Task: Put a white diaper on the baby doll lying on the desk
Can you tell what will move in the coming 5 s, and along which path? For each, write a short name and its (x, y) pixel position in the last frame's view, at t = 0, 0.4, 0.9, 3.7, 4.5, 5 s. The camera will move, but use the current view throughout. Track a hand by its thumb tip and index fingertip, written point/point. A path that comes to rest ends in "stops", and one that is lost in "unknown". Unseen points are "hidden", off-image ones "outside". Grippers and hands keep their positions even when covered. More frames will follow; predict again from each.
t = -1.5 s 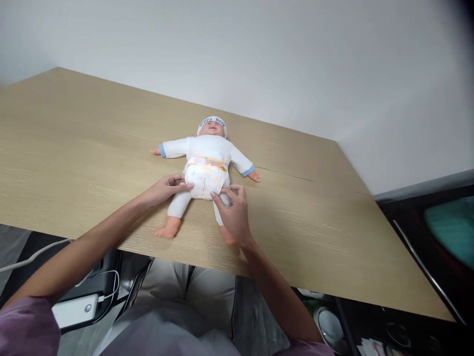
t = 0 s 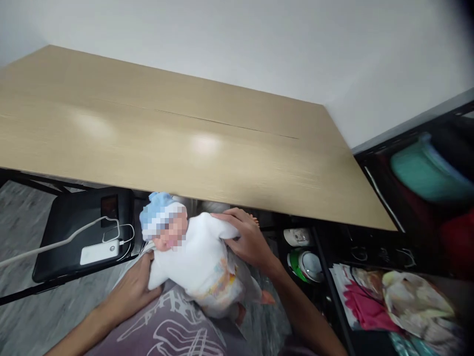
baby doll in white outfit: (201, 261) (190, 252) (193, 242) (180, 253) stops
white diaper with orange print: (221, 286) (221, 286) (217, 275) (229, 220) (219, 214) (222, 215)
left hand: (159, 281)/(161, 261) (160, 275)/(151, 262) (217, 266)/(221, 251) (211, 269)/(220, 258) (212, 273)/(218, 263) (211, 275)/(222, 267)
right hand: (226, 230)/(211, 215) (213, 233)/(208, 223) (218, 237)/(216, 240) (224, 231)/(226, 234) (221, 223)/(225, 210) (198, 225)/(191, 212)

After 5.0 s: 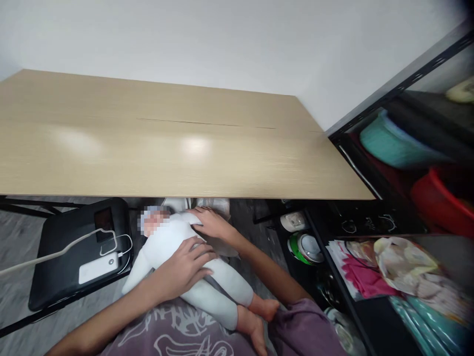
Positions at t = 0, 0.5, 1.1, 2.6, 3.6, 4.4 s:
baby doll in white outfit: (180, 254) (180, 256) (193, 259) (187, 152) (189, 115) (185, 111)
left hand: (209, 269)/(219, 260) (148, 266)/(142, 262) (149, 276)/(141, 253) (168, 145)/(158, 139) (165, 117)/(155, 109) (168, 126)/(160, 106)
right hand: (193, 225)/(185, 213) (185, 224)/(178, 213) (220, 222)/(210, 203) (213, 147)/(219, 146) (213, 120)/(219, 114) (208, 129)/(215, 113)

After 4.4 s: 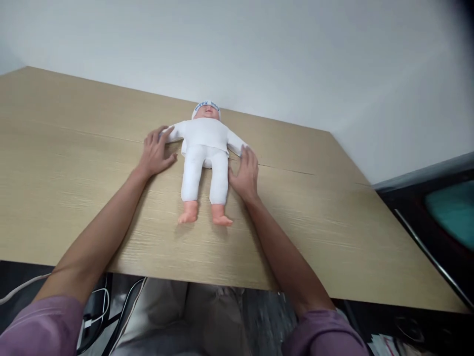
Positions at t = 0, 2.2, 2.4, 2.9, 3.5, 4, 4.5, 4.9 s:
baby doll in white outfit: (206, 145) (208, 152) (208, 152) (208, 152) (208, 152) (208, 152) (211, 149) (211, 127)
white diaper with orange print: hidden (208, 342) (210, 353) (198, 284) (199, 279) (196, 275) (200, 270) (204, 259)
left hand: (178, 155)/(173, 129) outside/(205, 314) outside/(212, 315) (146, 294)/(148, 272) (152, 248)/(141, 245) (184, 212)/(211, 201) (203, 208)/(223, 207) (241, 173)/(247, 154)
right hand: (229, 165)/(241, 146) (231, 332)/(240, 307) (200, 311)/(204, 273) (173, 268)/(180, 234) (172, 268)/(180, 233) (180, 261)/(182, 230) (178, 258)/(183, 227) (179, 212)/(181, 191)

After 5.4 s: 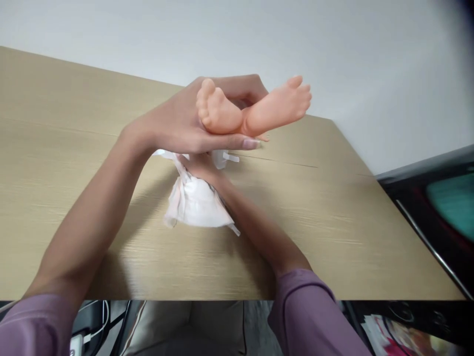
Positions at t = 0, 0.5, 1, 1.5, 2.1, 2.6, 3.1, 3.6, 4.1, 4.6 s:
baby doll in white outfit: (233, 111) (217, 115) (208, 134) (200, 140) (199, 156) stops
white diaper with orange print: (203, 227) (199, 192) (199, 201) (198, 195) (196, 197) (201, 140) (201, 169) (203, 175) (201, 176) (200, 178)
left hand: (263, 151)/(260, 127) (254, 167)/(256, 143) (234, 203)/(240, 171) (158, 208)/(183, 200) (179, 220)/(184, 199) (196, 117)/(187, 120) (193, 139)/(183, 149) (216, 146)/(214, 141) (228, 180)/(227, 156) (222, 177)/(223, 144)

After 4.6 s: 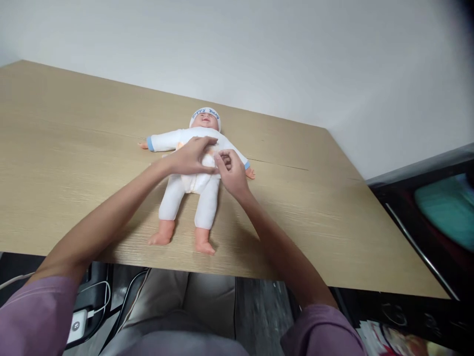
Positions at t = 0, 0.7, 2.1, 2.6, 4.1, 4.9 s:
left hand: (215, 170)/(218, 144) (170, 154)/(165, 154) (186, 147)/(178, 152) (187, 167)/(181, 168) (191, 187)/(173, 175) (189, 180)/(187, 180)
right hand: (215, 154)/(215, 158) (213, 173)/(209, 155) (191, 145)/(185, 133) (201, 179)/(194, 175) (202, 186)/(214, 183) (203, 184)/(210, 194)

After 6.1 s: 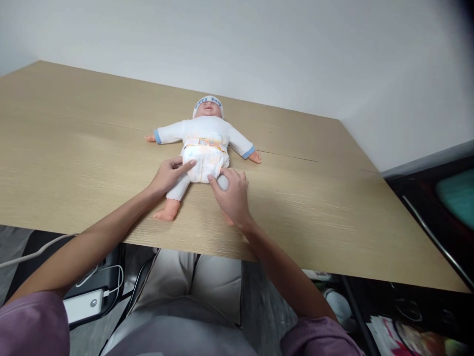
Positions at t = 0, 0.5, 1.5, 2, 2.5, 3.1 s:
baby doll in white outfit: (206, 142) (206, 142) (231, 216) (200, 349) (196, 324) (198, 318)
white diaper with orange print: (204, 161) (204, 161) (204, 161) (204, 161) (218, 339) (224, 343)
right hand: (210, 175)/(214, 179) (220, 183)/(226, 173) (262, 181)/(254, 164) (232, 293)/(216, 274) (224, 303)/(221, 288) (232, 284)/(230, 278)

